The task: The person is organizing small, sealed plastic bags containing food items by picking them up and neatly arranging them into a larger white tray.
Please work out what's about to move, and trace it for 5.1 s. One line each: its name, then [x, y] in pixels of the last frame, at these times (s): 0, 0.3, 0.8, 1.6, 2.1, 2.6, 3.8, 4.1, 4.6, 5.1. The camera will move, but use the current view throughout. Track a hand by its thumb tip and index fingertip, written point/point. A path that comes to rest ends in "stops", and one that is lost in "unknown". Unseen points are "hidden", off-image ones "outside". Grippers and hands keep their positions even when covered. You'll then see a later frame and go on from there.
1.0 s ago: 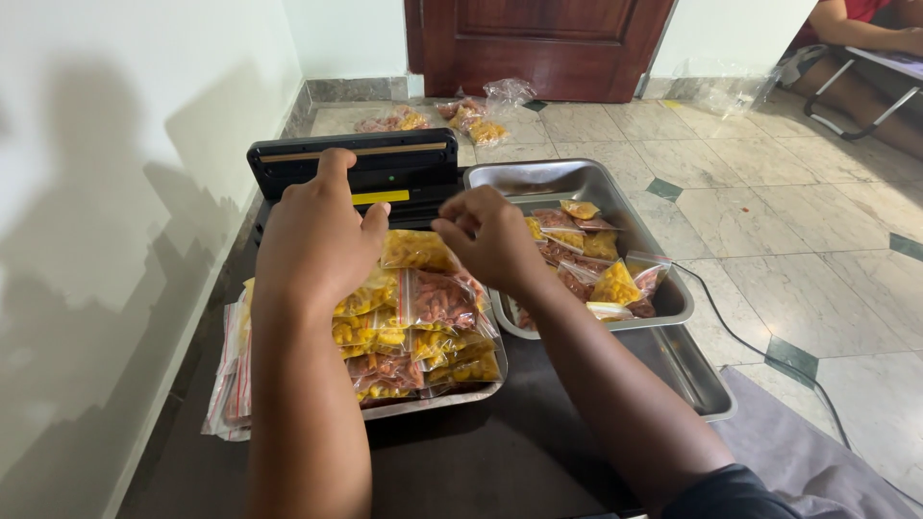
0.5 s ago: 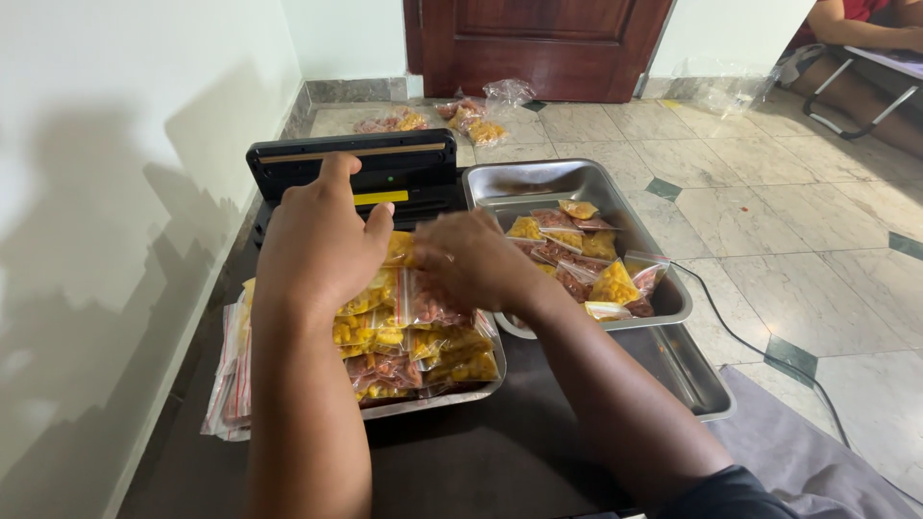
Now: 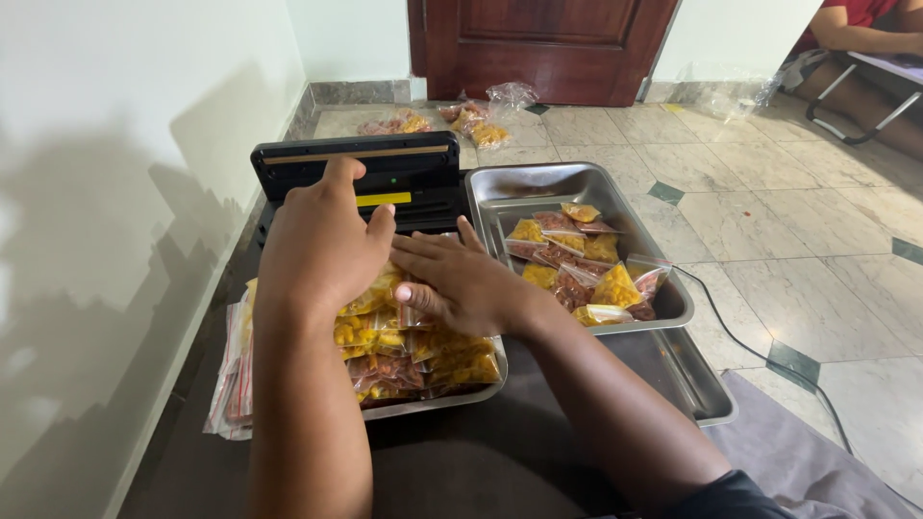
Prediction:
small plastic bag of yellow food: [539, 275] [539, 275] [540, 289] [540, 303] [532, 199] [483, 202] [313, 278] [316, 286] [339, 289] [345, 291]
left hand: [385, 209]/[355, 177] [376, 209]/[346, 179] [372, 205]/[343, 174] [415, 222]/[390, 187] [439, 225]/[413, 187] [485, 231]/[469, 213] [279, 268]/[281, 252] [272, 276]/[272, 266] [326, 281]/[337, 235] [336, 313]/[321, 235]
right hand: [393, 295]/[386, 250] [392, 282]/[391, 239] [526, 271]/[521, 270] [517, 304]/[534, 290] [534, 166]/[549, 171] [514, 214]/[532, 193] [729, 226]/[716, 153] [732, 236]/[725, 164] [727, 233]/[725, 168] [699, 210]/[694, 159]

